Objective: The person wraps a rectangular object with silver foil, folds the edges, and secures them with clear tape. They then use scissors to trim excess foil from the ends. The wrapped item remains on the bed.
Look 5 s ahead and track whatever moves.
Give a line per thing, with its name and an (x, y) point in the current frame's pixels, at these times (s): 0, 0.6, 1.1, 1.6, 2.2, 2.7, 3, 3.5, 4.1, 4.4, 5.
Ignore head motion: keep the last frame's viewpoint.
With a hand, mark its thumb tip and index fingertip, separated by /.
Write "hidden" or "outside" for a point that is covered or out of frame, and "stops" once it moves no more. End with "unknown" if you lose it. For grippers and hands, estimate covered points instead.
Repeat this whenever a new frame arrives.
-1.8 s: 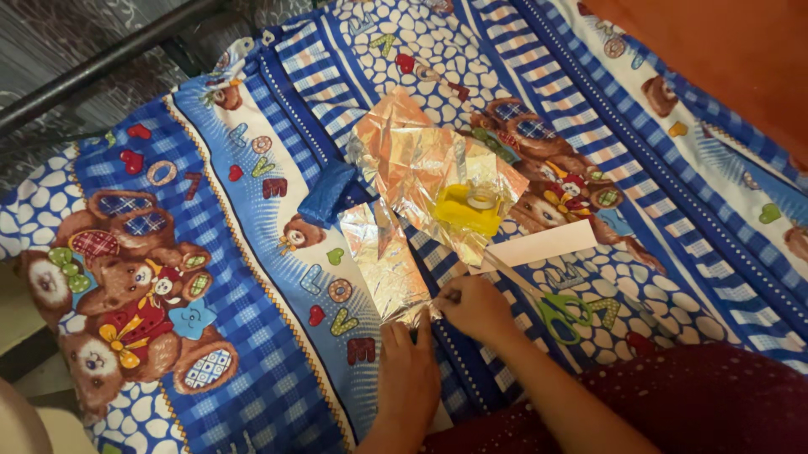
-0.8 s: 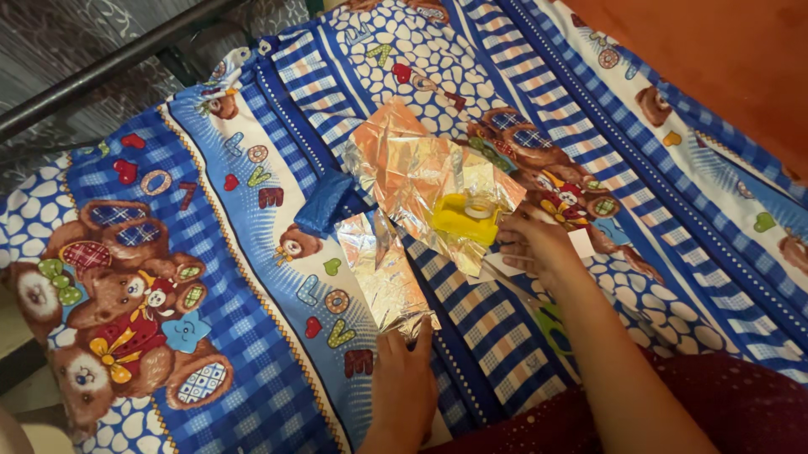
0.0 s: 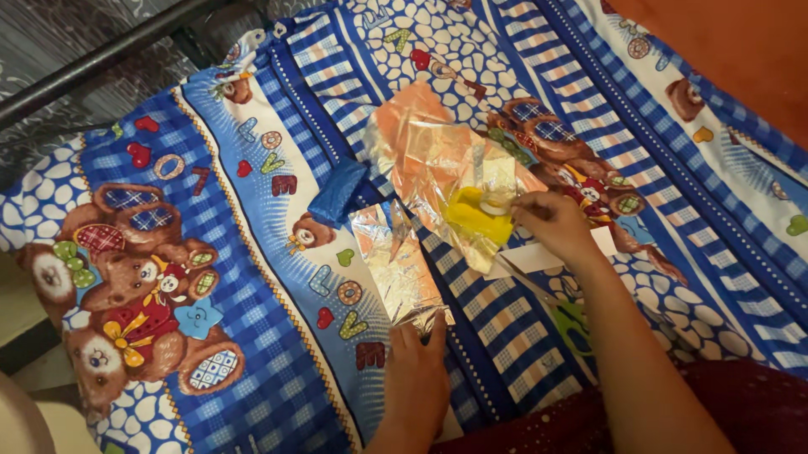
yellow tape dispenser: (481, 214) (471, 222) (470, 222) (471, 224) (471, 224) (471, 225) (471, 224) (467, 226) stops
large crumpled foil sheet: (444, 170) (455, 166) stops
right hand: (514, 214)/(513, 210) (499, 231)/(502, 223) (499, 234)/(503, 229) (496, 235)/(499, 233) (503, 218)/(501, 221) (499, 219)/(500, 216) (502, 217)/(505, 215) (488, 228)/(490, 222) (484, 232)/(495, 219) (487, 234)/(498, 223) (494, 247)/(492, 237)

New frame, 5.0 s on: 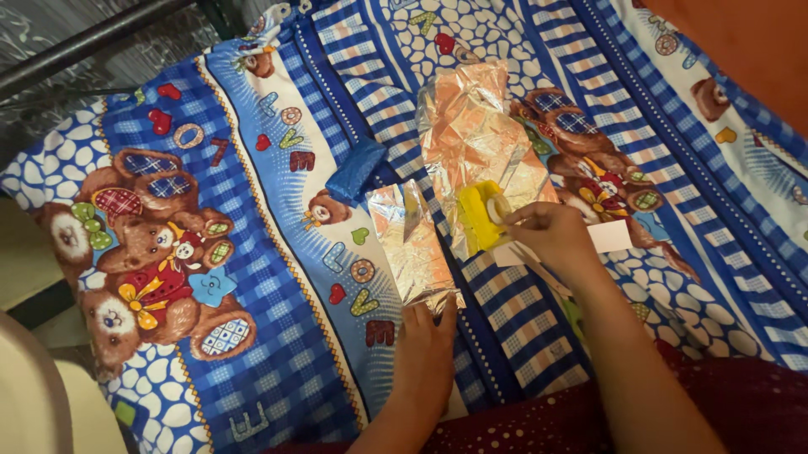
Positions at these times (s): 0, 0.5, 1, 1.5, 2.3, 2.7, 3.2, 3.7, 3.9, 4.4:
left hand: (435, 343)/(449, 292) (433, 343)/(447, 294) (432, 342)/(446, 293) (431, 344)/(447, 294) (433, 337)/(446, 291) (435, 339)/(445, 292) (433, 346)/(442, 293) (437, 340)/(441, 296) (437, 340)/(440, 297) (436, 343)/(437, 309)
right hand: (510, 231)/(508, 222) (515, 242)/(510, 229) (509, 243)/(507, 232) (507, 244)/(520, 229) (501, 263)/(518, 247) (470, 291)/(467, 267) (459, 296)/(450, 266) (440, 294)/(422, 262) (442, 294)/(419, 260) (434, 299)/(427, 264)

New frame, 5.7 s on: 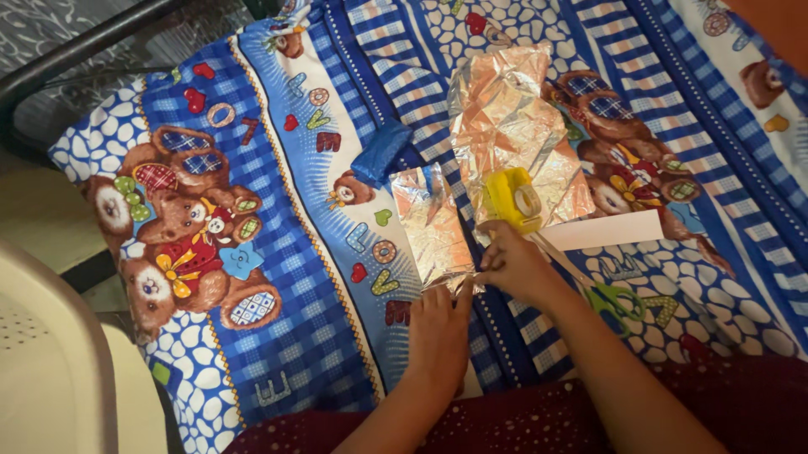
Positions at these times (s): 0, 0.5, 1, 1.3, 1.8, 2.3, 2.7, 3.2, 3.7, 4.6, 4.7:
left hand: (455, 318)/(465, 273) (456, 330)/(457, 280) (445, 309)/(461, 281) (446, 295)/(452, 277) (442, 294)/(447, 283) (442, 295)/(445, 288) (447, 294)/(444, 290) (449, 295)/(448, 289) (453, 294)/(451, 293) (447, 290)/(438, 287) (444, 287)/(436, 285)
right hand: (477, 283)/(479, 231) (475, 278)/(483, 232) (470, 286)/(468, 239) (464, 288)/(460, 244) (462, 298)/(442, 252) (459, 295)/(444, 253) (460, 290)/(447, 248) (457, 292)/(446, 252) (456, 295)/(440, 249) (459, 287)/(446, 246) (466, 287)/(447, 242)

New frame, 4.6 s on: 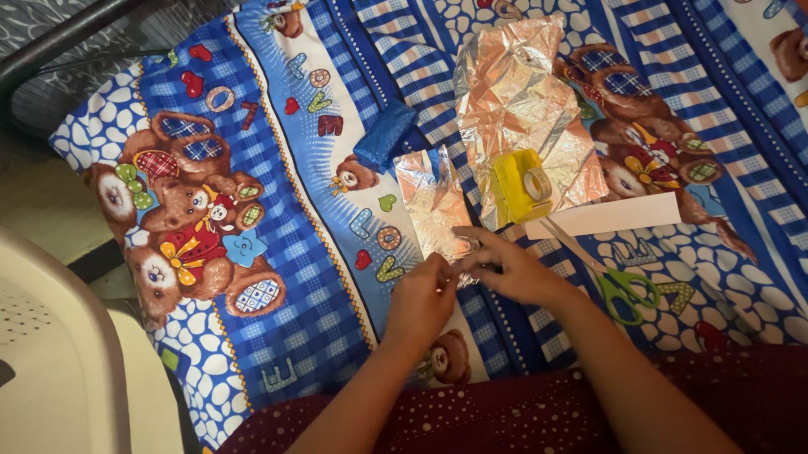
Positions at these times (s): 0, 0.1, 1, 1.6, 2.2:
right hand: (470, 275)/(455, 233) (477, 275)/(457, 229) (490, 282)/(458, 234) (488, 280)/(454, 233) (471, 267)/(463, 229)

